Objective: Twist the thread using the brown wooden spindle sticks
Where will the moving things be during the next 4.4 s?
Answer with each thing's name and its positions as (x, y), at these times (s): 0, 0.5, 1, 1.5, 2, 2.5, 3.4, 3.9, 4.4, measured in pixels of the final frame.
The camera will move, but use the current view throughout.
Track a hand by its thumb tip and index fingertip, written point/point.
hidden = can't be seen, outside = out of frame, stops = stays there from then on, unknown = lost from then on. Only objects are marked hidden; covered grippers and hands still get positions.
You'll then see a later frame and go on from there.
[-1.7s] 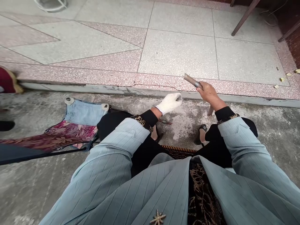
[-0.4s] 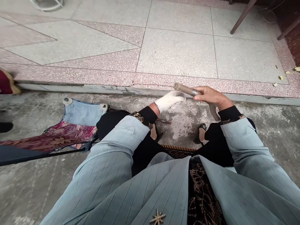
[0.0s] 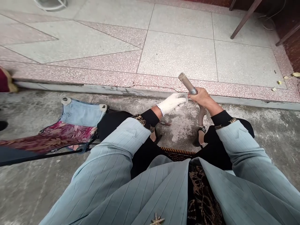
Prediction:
brown wooden spindle stick: (196, 96) (196, 97) (196, 97) (193, 98) (194, 96) (195, 97) (193, 97) (193, 89) (195, 101)
coil of thin silvery thread: (183, 98) (183, 95) (181, 95) (181, 95) (180, 95) (181, 101) (179, 94) (178, 91) (181, 95)
left hand: (188, 101)/(187, 102) (186, 97)/(186, 97) (186, 99)/(185, 97) (185, 98)/(184, 97) (184, 96)/(186, 98) (186, 98)/(187, 101) (183, 96)/(181, 96) (181, 92)/(181, 95) (183, 99)/(183, 101)
right hand: (189, 97)/(189, 95) (188, 95)/(189, 93) (188, 96)/(189, 96) (187, 98)/(189, 97) (187, 95)/(189, 94) (187, 96)/(188, 96) (184, 91)/(189, 92) (188, 88)/(186, 85) (192, 103)/(193, 102)

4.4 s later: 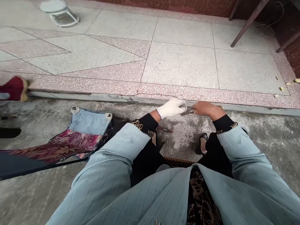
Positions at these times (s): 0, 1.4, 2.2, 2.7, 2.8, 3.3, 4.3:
brown wooden spindle stick: (197, 110) (199, 96) (204, 94) (204, 95) (203, 96) (199, 111) (201, 103)
coil of thin silvery thread: (183, 106) (187, 110) (189, 111) (187, 106) (187, 105) (188, 106) (189, 107)
left hand: (185, 110)/(185, 112) (191, 110)/(192, 112) (190, 109)/(194, 111) (192, 109)/(192, 110) (189, 108)/(189, 108) (189, 111)/(188, 112) (196, 108)/(194, 109)
right hand: (194, 113)/(194, 112) (194, 97)/(196, 94) (199, 94)/(201, 93) (199, 93)/(201, 93) (199, 95)/(201, 95) (197, 117)/(199, 115) (196, 106)/(197, 106)

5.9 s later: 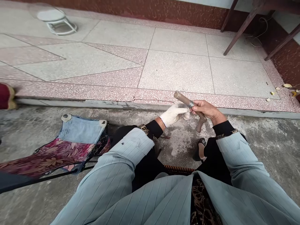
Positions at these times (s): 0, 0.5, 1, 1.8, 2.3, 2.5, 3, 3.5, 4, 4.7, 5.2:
brown wooden spindle stick: (195, 107) (192, 107) (194, 107) (193, 106) (196, 105) (198, 103) (199, 104) (200, 98) (199, 100) (198, 103) (197, 107)
left hand: (190, 110)/(190, 110) (184, 107)/(182, 108) (186, 108)/(186, 108) (186, 107)/(185, 108) (188, 112)/(187, 115) (189, 113)/(188, 116) (190, 111)/(189, 114) (188, 112)/(190, 113) (187, 110)/(190, 115) (190, 115)/(191, 116) (184, 110)/(183, 111)
right hand: (192, 109)/(190, 108) (188, 106)/(189, 107) (188, 104)/(190, 105) (188, 106)/(189, 106) (190, 105)/(190, 105) (193, 103)/(192, 103) (193, 104)/(194, 103) (195, 100)/(195, 98) (193, 101)/(194, 97) (193, 104)/(193, 101) (189, 111)/(192, 109)

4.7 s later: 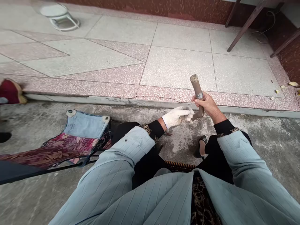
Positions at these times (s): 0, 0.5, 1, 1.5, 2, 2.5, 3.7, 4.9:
brown wooden spindle stick: (200, 99) (199, 105) (198, 106) (198, 107) (200, 108) (193, 111) (204, 105) (197, 124)
coil of thin silvery thread: (187, 112) (184, 106) (184, 110) (185, 112) (186, 109) hidden (184, 106) (184, 110)
left hand: (191, 112)/(193, 113) (186, 107)/(185, 108) (188, 105)/(189, 107) (188, 111)/(190, 112) (192, 111)/(191, 112) (186, 106)/(187, 106) (185, 108)/(186, 109) (186, 114)/(187, 115)
right hand: (195, 100)/(195, 98) (191, 108)/(194, 106) (190, 110)/(191, 108) (191, 111)/(191, 110) (192, 110)/(195, 110) (186, 107)/(191, 107) (195, 103)/(197, 103) (196, 130)/(197, 129)

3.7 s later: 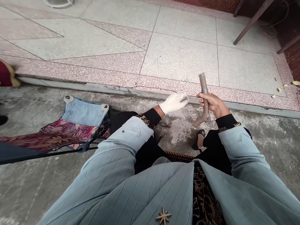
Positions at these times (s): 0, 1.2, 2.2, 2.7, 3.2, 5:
brown wooden spindle stick: (206, 99) (197, 118) (203, 96) (204, 103) (200, 99) (202, 120)
coil of thin silvery thread: (185, 99) (185, 103) (188, 102) (187, 105) (189, 106) (189, 113)
left hand: (186, 101)/(187, 102) (187, 107)/(187, 108) (190, 103)/(190, 106) (192, 106)/(191, 108) (194, 107)/(193, 111) (191, 112)/(192, 111)
right hand: (197, 96)/(199, 96) (196, 123)/(197, 123) (197, 98)/(199, 98) (201, 107)/(199, 107) (196, 100)/(198, 102) (202, 127)/(200, 125)

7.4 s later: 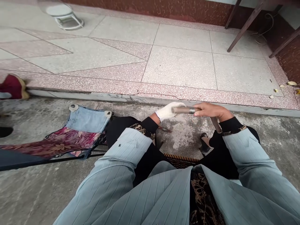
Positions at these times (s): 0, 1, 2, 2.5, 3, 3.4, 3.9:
brown wooden spindle stick: (198, 111) (197, 117) (197, 108) (199, 109) (200, 101) (197, 124) (201, 104)
left hand: (186, 110)/(186, 112) (186, 117)/(183, 117) unknown
right hand: (193, 116)/(193, 116) (193, 120)/(195, 120) (194, 111)/(194, 111) (199, 113)/(195, 113) (196, 102)/(196, 101) (198, 127)/(198, 128) (197, 103)/(198, 105)

